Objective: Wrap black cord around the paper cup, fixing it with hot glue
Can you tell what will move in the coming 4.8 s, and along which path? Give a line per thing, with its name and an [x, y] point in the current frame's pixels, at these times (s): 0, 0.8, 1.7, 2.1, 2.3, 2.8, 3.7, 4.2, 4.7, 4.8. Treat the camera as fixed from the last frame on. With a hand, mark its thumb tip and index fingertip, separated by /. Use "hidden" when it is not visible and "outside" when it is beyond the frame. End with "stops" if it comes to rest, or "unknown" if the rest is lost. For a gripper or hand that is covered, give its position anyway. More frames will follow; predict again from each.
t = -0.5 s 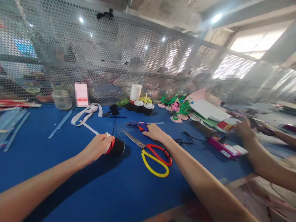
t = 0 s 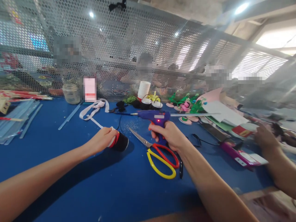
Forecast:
blue hot glue gun: [156, 117] [139, 146] [138, 148] [140, 144] [140, 144] [141, 141] [143, 136] stops
right hand: [150, 125]/[149, 130] [135, 151]/[138, 152] [135, 153]/[138, 154] [136, 149]/[141, 152] [136, 149]/[141, 151] [136, 148]/[142, 150] [137, 143]/[142, 148] stops

